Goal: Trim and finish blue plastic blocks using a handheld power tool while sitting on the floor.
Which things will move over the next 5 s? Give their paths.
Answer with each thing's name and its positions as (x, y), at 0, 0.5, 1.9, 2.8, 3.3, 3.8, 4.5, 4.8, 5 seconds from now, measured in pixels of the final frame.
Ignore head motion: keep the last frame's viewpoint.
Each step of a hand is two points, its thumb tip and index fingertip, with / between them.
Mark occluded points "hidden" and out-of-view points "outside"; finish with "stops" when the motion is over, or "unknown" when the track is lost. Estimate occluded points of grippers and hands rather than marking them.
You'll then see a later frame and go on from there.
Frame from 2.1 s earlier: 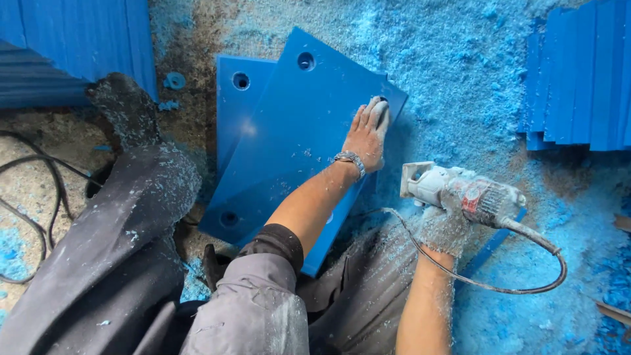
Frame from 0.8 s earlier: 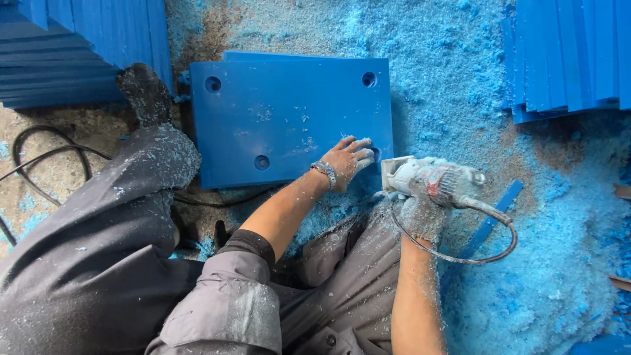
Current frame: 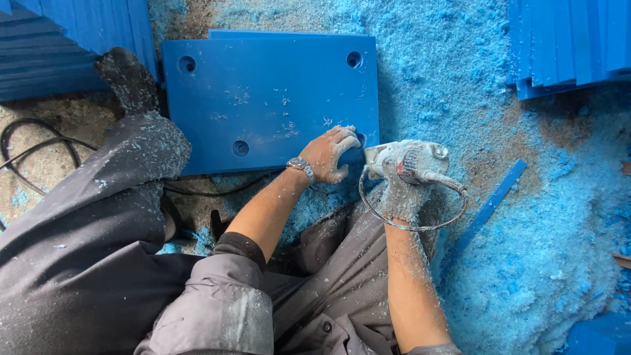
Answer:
left hand: (342, 170)/(356, 146) (365, 191)/(355, 148) (361, 182)/(363, 148) (364, 181)/(367, 145) (367, 175)/(365, 143) (336, 85)/(318, 36) (339, 91)/(324, 24) stops
right hand: (384, 166)/(406, 155) (388, 164)/(402, 153) (376, 173)/(392, 163) (379, 170)/(396, 157) (381, 168)/(398, 154) (389, 180)/(400, 165) (384, 166)/(401, 151) (389, 166)/(401, 152) (389, 168)/(398, 156)

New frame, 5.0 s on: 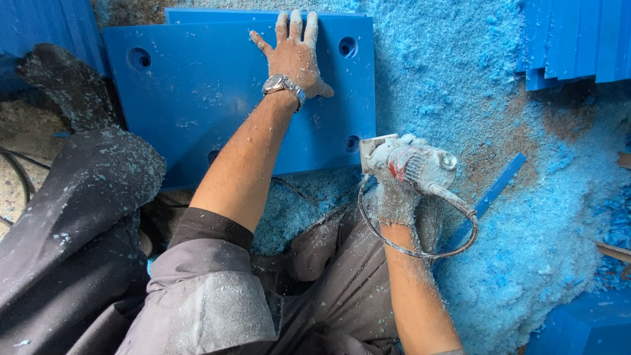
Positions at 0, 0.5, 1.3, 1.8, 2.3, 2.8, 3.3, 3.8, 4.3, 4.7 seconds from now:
handheld corded trim router: (409, 164) (410, 159) (411, 149) (412, 142) (413, 134) (415, 126) (415, 119) (416, 113) (415, 108) (417, 103)
right hand: (380, 171)/(389, 158) (377, 169)/(386, 156) (378, 159)/(395, 143) (377, 149)/(397, 132) (380, 140)/(399, 124) (379, 132)/(401, 118) (380, 123)/(402, 110) (381, 126)/(403, 106) (382, 126)/(410, 100) (382, 121)/(405, 97)

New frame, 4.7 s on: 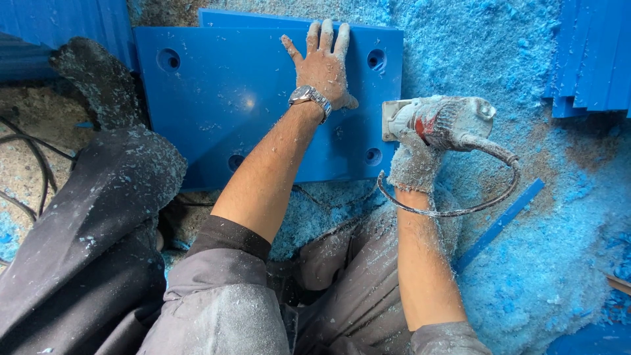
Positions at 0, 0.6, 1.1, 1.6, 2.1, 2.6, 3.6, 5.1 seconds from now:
handheld corded trim router: (440, 122) (440, 114) (442, 106) (445, 100) (446, 91) (449, 85) (452, 70) (442, 132)
blue plastic plate with four holes: (272, 106) (272, 106) (273, 106) (272, 106) (273, 105) (273, 106) (275, 107) (271, 138)
left hand: (355, 107)/(343, 23) (355, 108)/(345, 23) (353, 101)/(346, 22) (353, 101)/(345, 20) (355, 105)/(346, 21) (356, 103)/(347, 20) (355, 100)/(346, 20) (362, 91)/(361, 72)
right hand: (403, 137)/(427, 115) (405, 129)/(431, 109) (404, 121)/(438, 97) (408, 115)/(439, 93) (411, 108)/(441, 85) (410, 102)/(447, 77) (412, 88)/(452, 60) (404, 140)/(431, 121)

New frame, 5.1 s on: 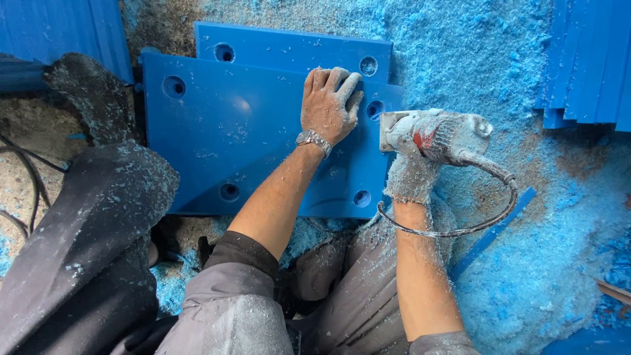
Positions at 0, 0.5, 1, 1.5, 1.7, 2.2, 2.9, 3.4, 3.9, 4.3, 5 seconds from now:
handheld corded trim router: (436, 136) (439, 131) (440, 123) (443, 117) (443, 114) (446, 108) (449, 97) (450, 91) (451, 82) (453, 77) (455, 70)
right hand: (399, 143)/(425, 125) (401, 138)/(427, 121) (402, 131)/(434, 114) (405, 126)/(434, 109) (406, 123)/(436, 106) (408, 117)/(440, 99) (411, 107)/(446, 89) (411, 103)/(445, 84) (413, 96)/(447, 73) (415, 92)/(450, 72) (417, 82)/(453, 62)

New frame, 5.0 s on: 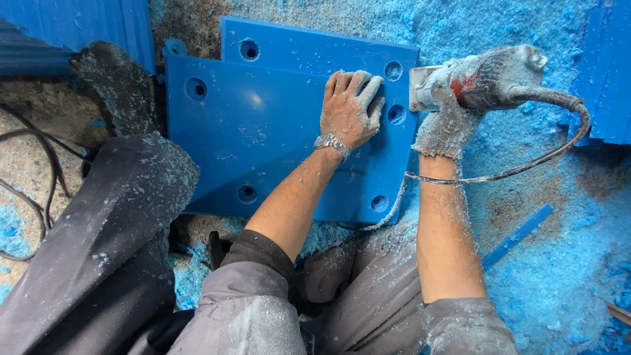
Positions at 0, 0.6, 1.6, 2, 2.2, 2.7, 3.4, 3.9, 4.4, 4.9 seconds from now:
handheld corded trim router: (477, 81) (462, 130) (485, 115) (509, 194) (504, 200) (505, 200) (500, 192) (483, 201) (483, 197) (481, 194)
blue plastic plate with four holes: (289, 145) (288, 143) (288, 147) (281, 142) (287, 132) (293, 131) (289, 121) (284, 127) (292, 125) (296, 129)
blue plastic plate with four holes: (318, 53) (318, 53) (318, 53) (318, 53) (318, 53) (318, 53) (318, 53) (376, 69) (382, 63) (373, 58)
left hand: (380, 101)/(380, 79) (380, 101)/(380, 79) (390, 126)/(387, 105) (394, 168)/(391, 127) (393, 167)/(396, 127) (392, 177)/(397, 138) (367, 147)/(367, 123) (281, 3)/outside outside outside
right hand: (437, 90)/(475, 72) (424, 136)/(461, 120) (451, 114)/(490, 100) (475, 185)/(513, 166) (474, 195)/(510, 176) (483, 194)/(511, 174) (487, 191)/(503, 168) (474, 196)/(496, 176) (466, 196)/(495, 181) (465, 194)/(486, 178)

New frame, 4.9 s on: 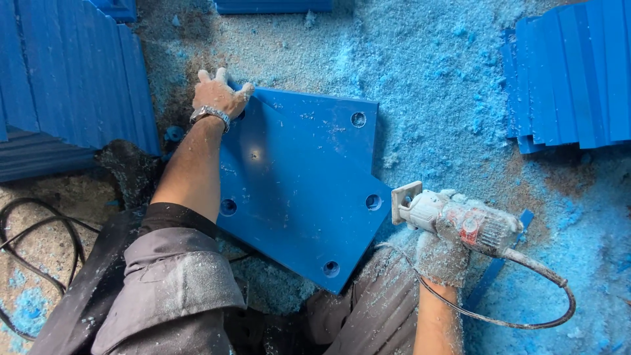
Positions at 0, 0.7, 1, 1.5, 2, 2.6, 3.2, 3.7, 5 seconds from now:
handheld corded trim router: (457, 219) (454, 225) (458, 224) (459, 231) (461, 225) (466, 242) (406, 259) (388, 248) (393, 249)
blue plastic plate with four holes: (281, 187) (283, 194) (282, 168) (282, 168) (284, 171) (279, 180) (284, 154) (287, 156) (289, 154)
blue plastic plate with four holes: (330, 120) (357, 154) stops
left hand: (250, 88)/(226, 80) (207, 114)/(190, 128) (238, 48)/(224, 55) (339, 109)/(317, 97) (342, 123)/(323, 105) (358, 252)/(374, 220) (313, 260)/(344, 231) (343, 277)/(340, 238) (353, 273)/(351, 234)
right hand: (441, 222)/(460, 203) (438, 227)/(455, 207) (439, 227)/(458, 207) (445, 226)/(471, 210) (448, 227)/(474, 211) (451, 242)/(474, 226) (414, 255)/(409, 243) (375, 254)/(388, 242) (375, 259)/(383, 242)

